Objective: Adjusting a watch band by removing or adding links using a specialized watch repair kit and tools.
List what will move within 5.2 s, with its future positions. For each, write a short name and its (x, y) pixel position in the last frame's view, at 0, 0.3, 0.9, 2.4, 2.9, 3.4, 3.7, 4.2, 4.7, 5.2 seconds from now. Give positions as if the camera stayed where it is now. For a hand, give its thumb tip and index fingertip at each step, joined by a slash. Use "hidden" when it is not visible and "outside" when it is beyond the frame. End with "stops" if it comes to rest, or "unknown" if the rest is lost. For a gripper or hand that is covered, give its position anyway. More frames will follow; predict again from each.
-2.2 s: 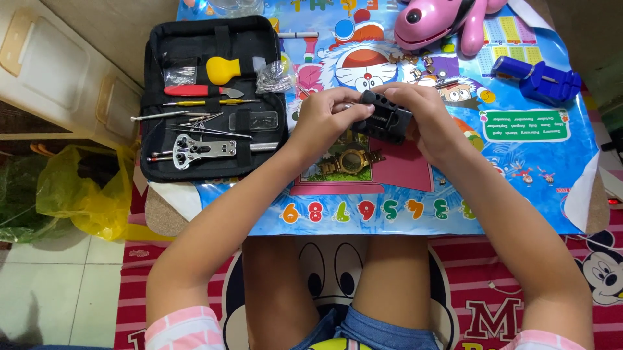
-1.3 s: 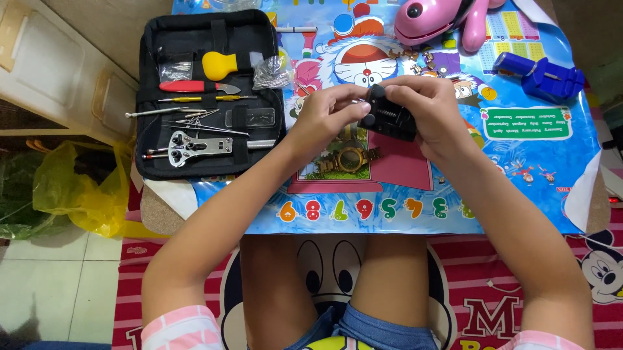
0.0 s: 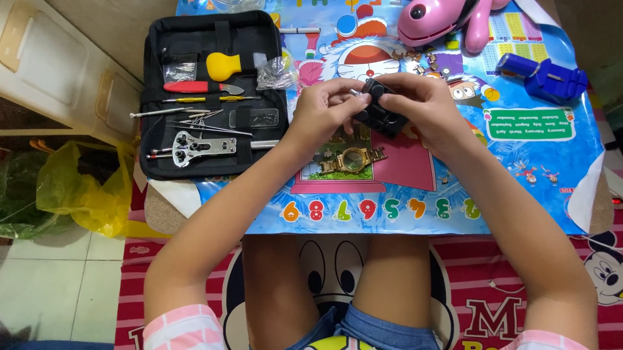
black plastic watch holder: (382, 109) (382, 108) (390, 103) (394, 119) stops
black zippered tool case: (214, 94) (214, 94) (214, 94) (238, 108) (244, 106) (237, 113) (239, 110) (231, 133) (258, 162) (263, 160)
gold wristwatch: (353, 158) (353, 158) (353, 158) (353, 158) (353, 158) (353, 158) (364, 171) (362, 152) (366, 145) (366, 145)
left hand: (364, 100)/(364, 86) (364, 95)/(365, 87) (366, 107)/(375, 82) (169, 116)/(172, 109) (212, 90)/(191, 88) (191, 110)/(199, 103) (192, 152)/(186, 137) (231, 205)/(218, 187) (252, 248)/(240, 220) (237, 196)/(233, 178)
right hand: (379, 101)/(373, 80) (371, 104)/(372, 84) (371, 113)/(382, 83) (366, 142)/(378, 145) (362, 147)/(375, 150) (361, 152)/(375, 157) (357, 162)/(368, 158) (368, 151)/(369, 135) (342, 194)/(320, 179) (272, 199)/(273, 194)

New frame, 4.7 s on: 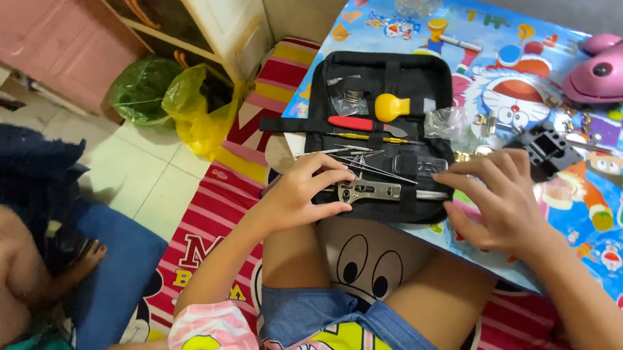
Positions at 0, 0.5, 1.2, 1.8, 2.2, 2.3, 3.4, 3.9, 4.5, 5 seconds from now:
small clear plastic bag: (445, 123) (445, 123) (492, 107) (364, 61) (371, 41) (386, 32) (373, 62) (370, 69) (390, 69) (404, 84)
metal tweezers: (380, 172) hidden hidden (427, 107) (474, 83) (474, 80) (488, 137) (425, 145) (416, 165) (413, 170)
left hand: (346, 207)/(352, 179) (376, 156)/(375, 139) (479, 124)/(477, 116) (368, 56)/(389, 42) (373, 33)/(386, 0) (401, 46)/(401, 2) (383, 63)/(401, 46) (371, 55)/(398, 37) (396, 80)/(404, 47) (407, 104)/(420, 68)
right hand: (448, 201)/(439, 178) (379, 175)/(381, 171) (394, 163)/(397, 156) (445, 138)/(453, 127) (467, 130)/(456, 114) (464, 133)/(453, 116) (474, 136)/(473, 135) (410, 150)/(411, 141) (400, 167)/(399, 163) (396, 169)/(395, 166)

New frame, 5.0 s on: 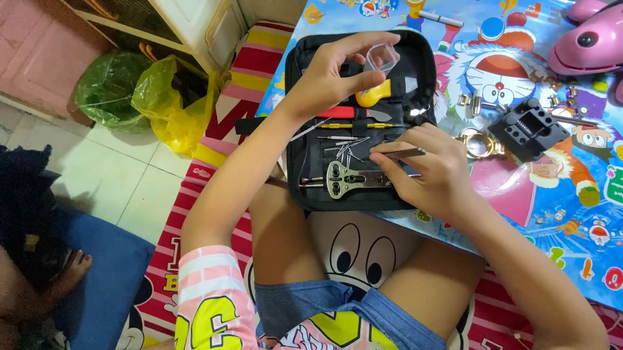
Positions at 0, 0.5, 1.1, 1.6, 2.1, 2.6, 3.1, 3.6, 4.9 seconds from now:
small clear plastic bag: (381, 61) (391, 81) (397, 105) (393, 111) (398, 103) (383, 76) (383, 74) (387, 74) (390, 91)
metal tweezers: (397, 154) (522, 95) (450, 117) (421, 127) (466, 126) (416, 138) (397, 130) (396, 127) (507, 84)
left hand: (385, 83)/(395, 41) (389, 106)/(408, 66) (393, 129)/(419, 91) (397, 136)/(422, 101) (392, 124)/(416, 93) (381, 87)/(403, 60) (381, 85)/(403, 61) (382, 85)/(408, 63) (386, 114)/(410, 83)
right hand: (379, 154)/(378, 151) (490, 88)/(484, 88) (415, 110)/(421, 111) (401, 116)/(399, 120) (433, 117)/(438, 108) (393, 140)/(394, 131) (392, 135)/(389, 126) (392, 132)/(387, 124) (497, 77)/(477, 80)

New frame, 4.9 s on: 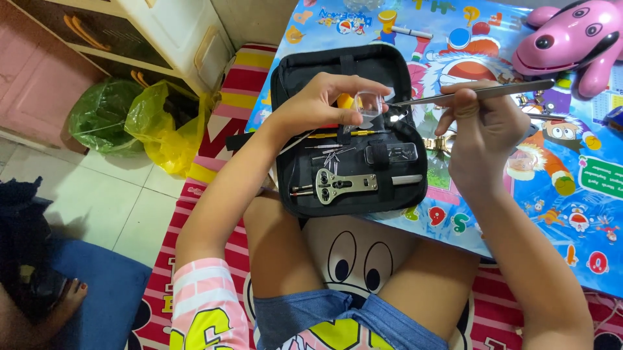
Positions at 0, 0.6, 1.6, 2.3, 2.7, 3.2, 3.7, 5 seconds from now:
small clear plastic bag: (368, 105) (373, 116) (370, 112) (356, 97) (356, 97) (356, 98) (363, 104) (365, 110)
metal tweezers: (472, 93) (418, 124) (434, 135) (376, 138) (380, 133) (381, 131) (459, 86) (408, 144)
left hand: (365, 127)/(386, 97) (370, 136)/(391, 100) (370, 131)/(389, 101) (351, 107)/(376, 86) (351, 106)/(377, 87) (351, 107)/(376, 87) (361, 121)/(381, 98) (364, 125)/(381, 100)
right hand: (461, 88)/(446, 91) (389, 117)/(385, 119) (412, 122)/(402, 119) (367, 143)/(365, 139) (370, 137)/(367, 132) (371, 137)/(370, 133) (456, 79)/(437, 85) (392, 140)/(393, 136)

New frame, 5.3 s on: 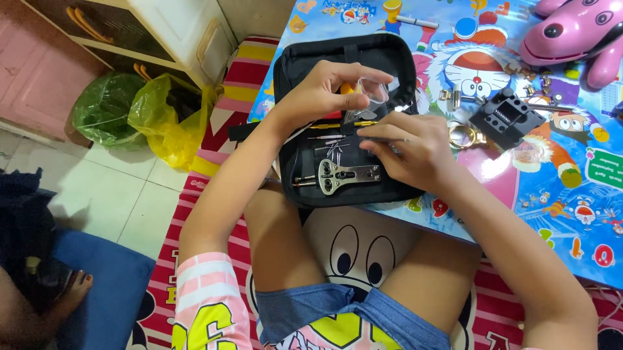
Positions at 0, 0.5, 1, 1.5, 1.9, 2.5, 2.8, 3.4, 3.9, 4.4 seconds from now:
small clear plastic bag: (372, 92) (373, 95) (372, 95) (377, 107) (369, 109) (374, 95) stops
metal tweezers: (382, 139) (378, 131) (448, 105) (434, 99) (399, 114) (415, 128) (375, 135) (372, 132) (366, 142) (418, 109)
left hand: (372, 106)/(387, 81) (371, 110)/(390, 85) (371, 110)/(388, 85) (371, 131)/(390, 103) (371, 130)/(389, 101) (370, 112)/(388, 87) stops
right hand: (365, 139)/(362, 135) (368, 139)/(363, 135) (421, 99)/(414, 105) (406, 95)/(406, 95) (378, 109)/(378, 112) (383, 131)/(385, 126) (361, 143)/(359, 138) (360, 134)/(366, 137) (352, 140)/(357, 144) (389, 113)/(390, 105)

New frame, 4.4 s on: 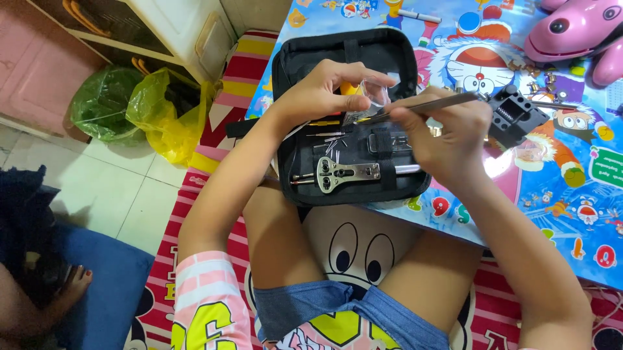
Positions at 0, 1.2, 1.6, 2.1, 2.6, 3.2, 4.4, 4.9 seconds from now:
metal tweezers: (421, 108) (430, 89) (417, 94) (423, 94) (400, 149) (373, 135) (437, 107) (406, 115)
right hand: (391, 112)/(391, 104) (402, 89)/(401, 89) (389, 97)/(390, 94) (394, 95)/(398, 93) (374, 138)/(373, 135) (360, 138)/(361, 135) (407, 100)/(410, 97) (383, 108)/(380, 109)

